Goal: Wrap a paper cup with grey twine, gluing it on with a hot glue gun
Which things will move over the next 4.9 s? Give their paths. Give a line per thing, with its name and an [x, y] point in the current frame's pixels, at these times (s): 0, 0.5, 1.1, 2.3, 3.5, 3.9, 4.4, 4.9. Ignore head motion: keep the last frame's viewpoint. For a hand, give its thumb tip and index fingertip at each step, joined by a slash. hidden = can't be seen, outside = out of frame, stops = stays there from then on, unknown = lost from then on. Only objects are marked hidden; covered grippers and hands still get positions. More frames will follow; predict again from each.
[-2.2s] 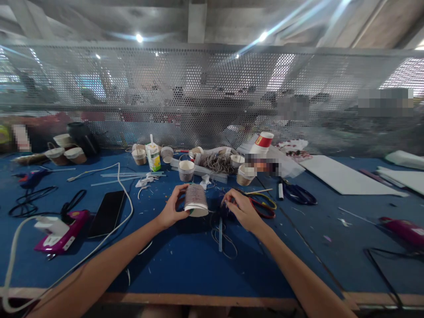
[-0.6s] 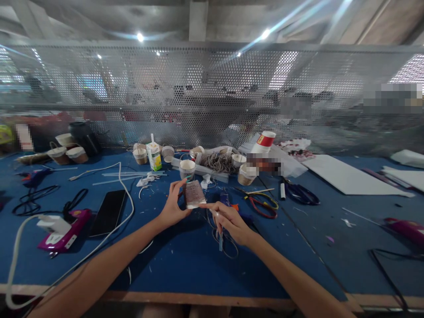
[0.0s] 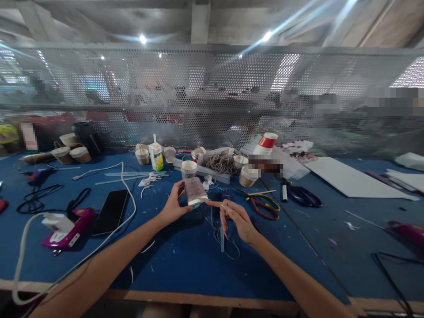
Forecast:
twine-wrapped paper cup: [195, 191] [197, 193] [197, 194] [196, 195] [197, 197] [197, 196] [179, 183] [189, 191]
left hand: [210, 206]/[202, 182] [212, 209]/[204, 183] [211, 209]/[204, 185] [210, 212]/[204, 183] [213, 210]/[205, 181] [213, 211]/[206, 181] [196, 192]/[181, 175] [204, 202]/[196, 178]
right hand: [240, 206]/[241, 218] [246, 201]/[246, 215] [243, 204]/[240, 217] [250, 195]/[250, 208] [224, 223]/[228, 194] [224, 223]/[225, 197] [247, 220]/[243, 197] [245, 210]/[248, 209]

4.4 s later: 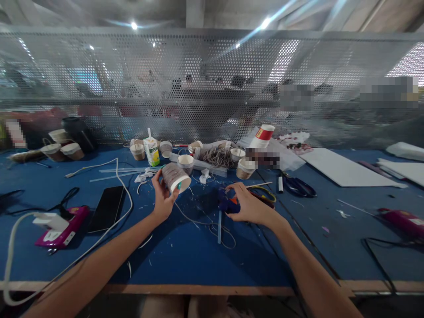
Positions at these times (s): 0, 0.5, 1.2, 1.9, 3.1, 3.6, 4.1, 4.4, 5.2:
twine-wrapped paper cup: [176, 178] [187, 185] [189, 188] [189, 188] [186, 184] [184, 185] [187, 186] [192, 190] [193, 196]
left hand: [193, 186]/[177, 170] [202, 196]/[193, 173] [203, 198]/[199, 174] [205, 199]/[199, 176] [202, 195]/[192, 173] [201, 194]/[191, 171] [205, 197]/[193, 174] [207, 201]/[200, 177] [207, 202]/[206, 182]
right hand: [244, 212]/[241, 190] [242, 203]/[246, 202] [226, 209]/[234, 214] [230, 210]/[239, 214] [239, 202]/[245, 205] [236, 209]/[243, 196] [218, 227]/[229, 218] [234, 201]/[245, 201] [253, 200]/[250, 188]

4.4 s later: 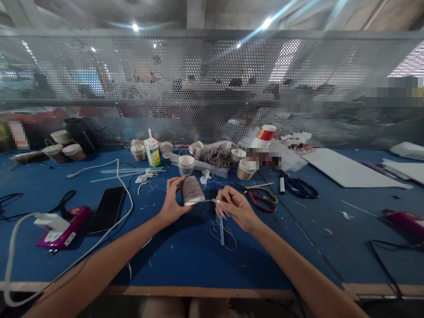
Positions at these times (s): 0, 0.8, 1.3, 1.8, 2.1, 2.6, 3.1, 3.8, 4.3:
twine-wrapped paper cup: [192, 191] [193, 197] [193, 198] [192, 194] [192, 191] [194, 189] [193, 189] [200, 198] [192, 187]
left hand: [207, 202]/[201, 178] [207, 203]/[206, 183] [208, 206]/[208, 184] [208, 203]/[204, 179] [208, 201]/[201, 176] [212, 205]/[200, 179] [210, 206]/[199, 179] [214, 219]/[211, 182] [207, 200]/[200, 176]
right hand: [235, 202]/[246, 202] [254, 201]/[251, 189] [238, 221]/[234, 215] [245, 212]/[245, 209] [246, 206]/[245, 205] [240, 217]/[239, 217] [247, 202]/[249, 202] [226, 212]/[230, 185] [238, 210]/[239, 185]

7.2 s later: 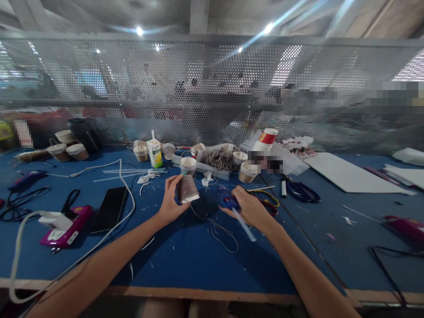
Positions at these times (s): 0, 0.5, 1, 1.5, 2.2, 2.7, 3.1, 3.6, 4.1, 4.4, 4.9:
twine-wrapped paper cup: [189, 189] [187, 189] [190, 193] [190, 197] [191, 195] [192, 190] [194, 189] [200, 200] [201, 199] [191, 187] [190, 188]
left hand: [204, 199]/[198, 175] [205, 198]/[196, 175] [206, 203]/[203, 178] [206, 204]/[204, 180] [208, 204]/[205, 180] [208, 201]/[202, 175] [210, 203]/[201, 177] [214, 220]/[210, 187] [211, 211]/[210, 183] [201, 200]/[200, 175] [200, 200]/[200, 174]
right hand: [240, 206]/[247, 202] [227, 215]/[230, 208] [232, 204]/[241, 201] [236, 208]/[237, 200] [235, 229]/[229, 220] [240, 211]/[243, 209] [245, 203]/[248, 194] [225, 215]/[226, 185] [227, 213]/[228, 186] [245, 201]/[243, 191] [245, 209]/[244, 203]

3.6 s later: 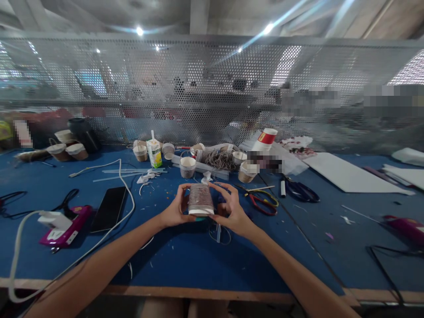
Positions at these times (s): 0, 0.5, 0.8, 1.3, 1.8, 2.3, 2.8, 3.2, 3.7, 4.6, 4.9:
twine-wrapped paper cup: [200, 200] [200, 199] [190, 187] [190, 188] [190, 188] [191, 188] [191, 188] [189, 185] [187, 184] stops
blue hot glue gun: [226, 204] [226, 204] [225, 203] [223, 203] [228, 205] [218, 210] [219, 210] [226, 208] [230, 206] [227, 203] [225, 204]
grey twine strand: [219, 233] [219, 233] [219, 233] [219, 233] [219, 233] [219, 233] [219, 233] [219, 233] [219, 233] [219, 233] [211, 223]
left hand: [214, 220]/[210, 187] [210, 211]/[210, 183] [201, 199]/[199, 175] [199, 200]/[200, 174] [201, 201]/[199, 177] [202, 200]/[200, 177] [204, 198]/[199, 177] [206, 197]/[195, 176] [205, 197]/[193, 175] [205, 196]/[191, 174] [205, 195]/[189, 173]
right hand: [224, 215]/[226, 185] [226, 213]/[227, 186] [245, 201]/[243, 191] [244, 209]/[244, 203] [231, 210]/[234, 209] [229, 213]/[236, 219] [232, 212]/[240, 219] [233, 210]/[243, 216] [234, 208]/[244, 213] [241, 212]/[244, 194] [220, 221]/[231, 213]

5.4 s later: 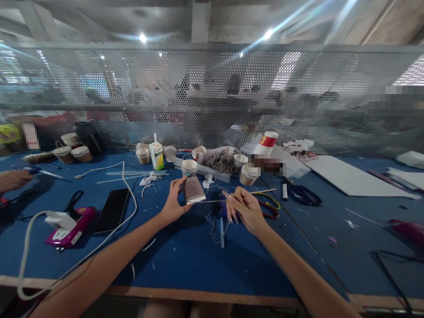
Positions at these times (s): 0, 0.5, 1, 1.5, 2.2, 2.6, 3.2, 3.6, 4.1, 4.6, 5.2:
twine-wrapped paper cup: [194, 190] [195, 196] [193, 197] [194, 195] [195, 192] [202, 199] [203, 201] [197, 191] [197, 190] [196, 189] [204, 199]
grey twine strand: [215, 222] [218, 226] [217, 228] stops
left hand: [207, 203]/[202, 178] [206, 207]/[207, 180] [205, 209]/[208, 182] [207, 207]/[208, 182] [208, 208]/[203, 179] [212, 218]/[210, 187] [215, 215]/[213, 184] [207, 203]/[205, 178] [208, 202]/[204, 177] [209, 204]/[203, 179] [214, 217]/[214, 186]
right hand: [244, 196]/[257, 204] [235, 200]/[249, 206] [239, 206]/[243, 218] [238, 205]/[223, 212] [248, 192]/[251, 211] [224, 220]/[228, 187] [227, 210]/[228, 189] [229, 222]/[230, 218] [233, 207]/[242, 210] [239, 198]/[248, 195] [226, 215]/[239, 203]

